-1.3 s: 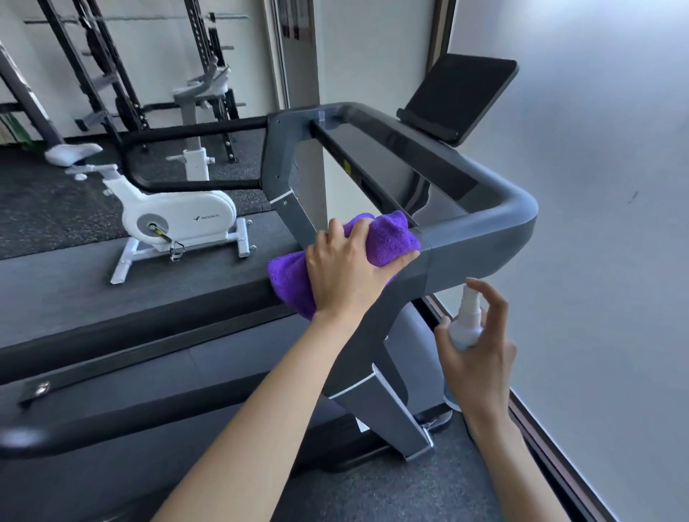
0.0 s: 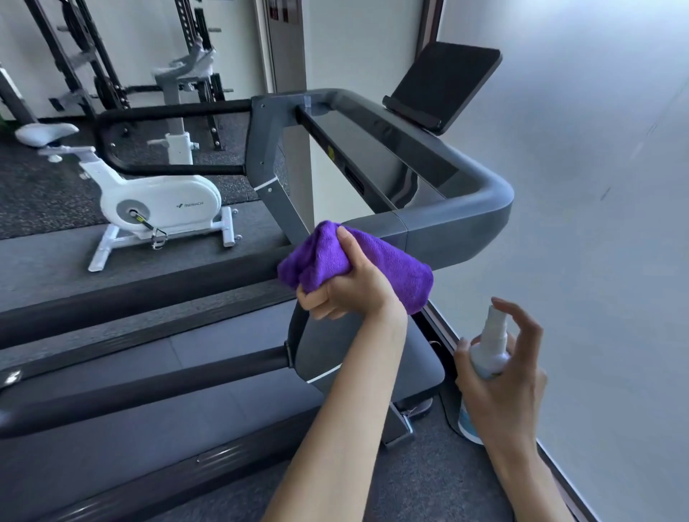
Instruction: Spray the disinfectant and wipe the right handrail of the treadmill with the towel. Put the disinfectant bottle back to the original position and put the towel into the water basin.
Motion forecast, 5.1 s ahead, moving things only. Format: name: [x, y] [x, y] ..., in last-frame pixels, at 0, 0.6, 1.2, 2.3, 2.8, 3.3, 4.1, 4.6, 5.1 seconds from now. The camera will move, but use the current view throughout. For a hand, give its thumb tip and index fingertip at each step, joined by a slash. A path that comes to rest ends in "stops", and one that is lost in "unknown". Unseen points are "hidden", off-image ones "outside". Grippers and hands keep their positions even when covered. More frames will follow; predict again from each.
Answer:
purple towel: [357, 267] [351, 288] [285, 241] [40, 330] outside outside [235, 372] [273, 384] [330, 173]
disinfectant spray bottle: [484, 368] [473, 358] [472, 350] [235, 335] [88, 378] [58, 431] [279, 374] [326, 349] [384, 188]
left hand: [338, 219]/[309, 275] [366, 248]/[308, 283] [312, 225]/[280, 198] [87, 286]/[53, 283] [16, 311]/[9, 287] outside [277, 358]/[250, 346] [308, 349]/[286, 338] [382, 138]/[349, 126]
right hand: [460, 343]/[491, 305] [450, 331]/[476, 296] [449, 326]/[477, 291] [235, 310]/[236, 268] [127, 340]/[114, 296] [117, 386]/[107, 343] [284, 353]/[287, 318] [313, 336]/[330, 299] [399, 191]/[424, 133]

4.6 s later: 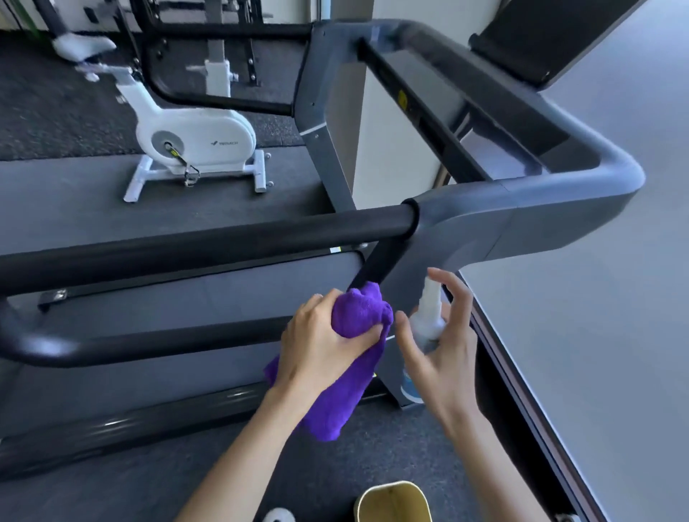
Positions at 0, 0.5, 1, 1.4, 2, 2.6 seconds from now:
purple towel: [340, 355] [455, 123] [445, 104] [444, 111] [565, 46] outside
disinfectant spray bottle: [423, 336] [594, 153] [560, 102] [543, 111] [566, 115] [615, 125]
left hand: [383, 325]/[354, 308] [547, 81]/[491, 61] [518, 51]/[478, 38] [525, 58]/[483, 53] outside outside
right hand: [398, 315]/[427, 277] [563, 158]/[641, 77] [544, 100]/[604, 43] [517, 112]/[589, 56] [549, 75]/[591, 40] outside

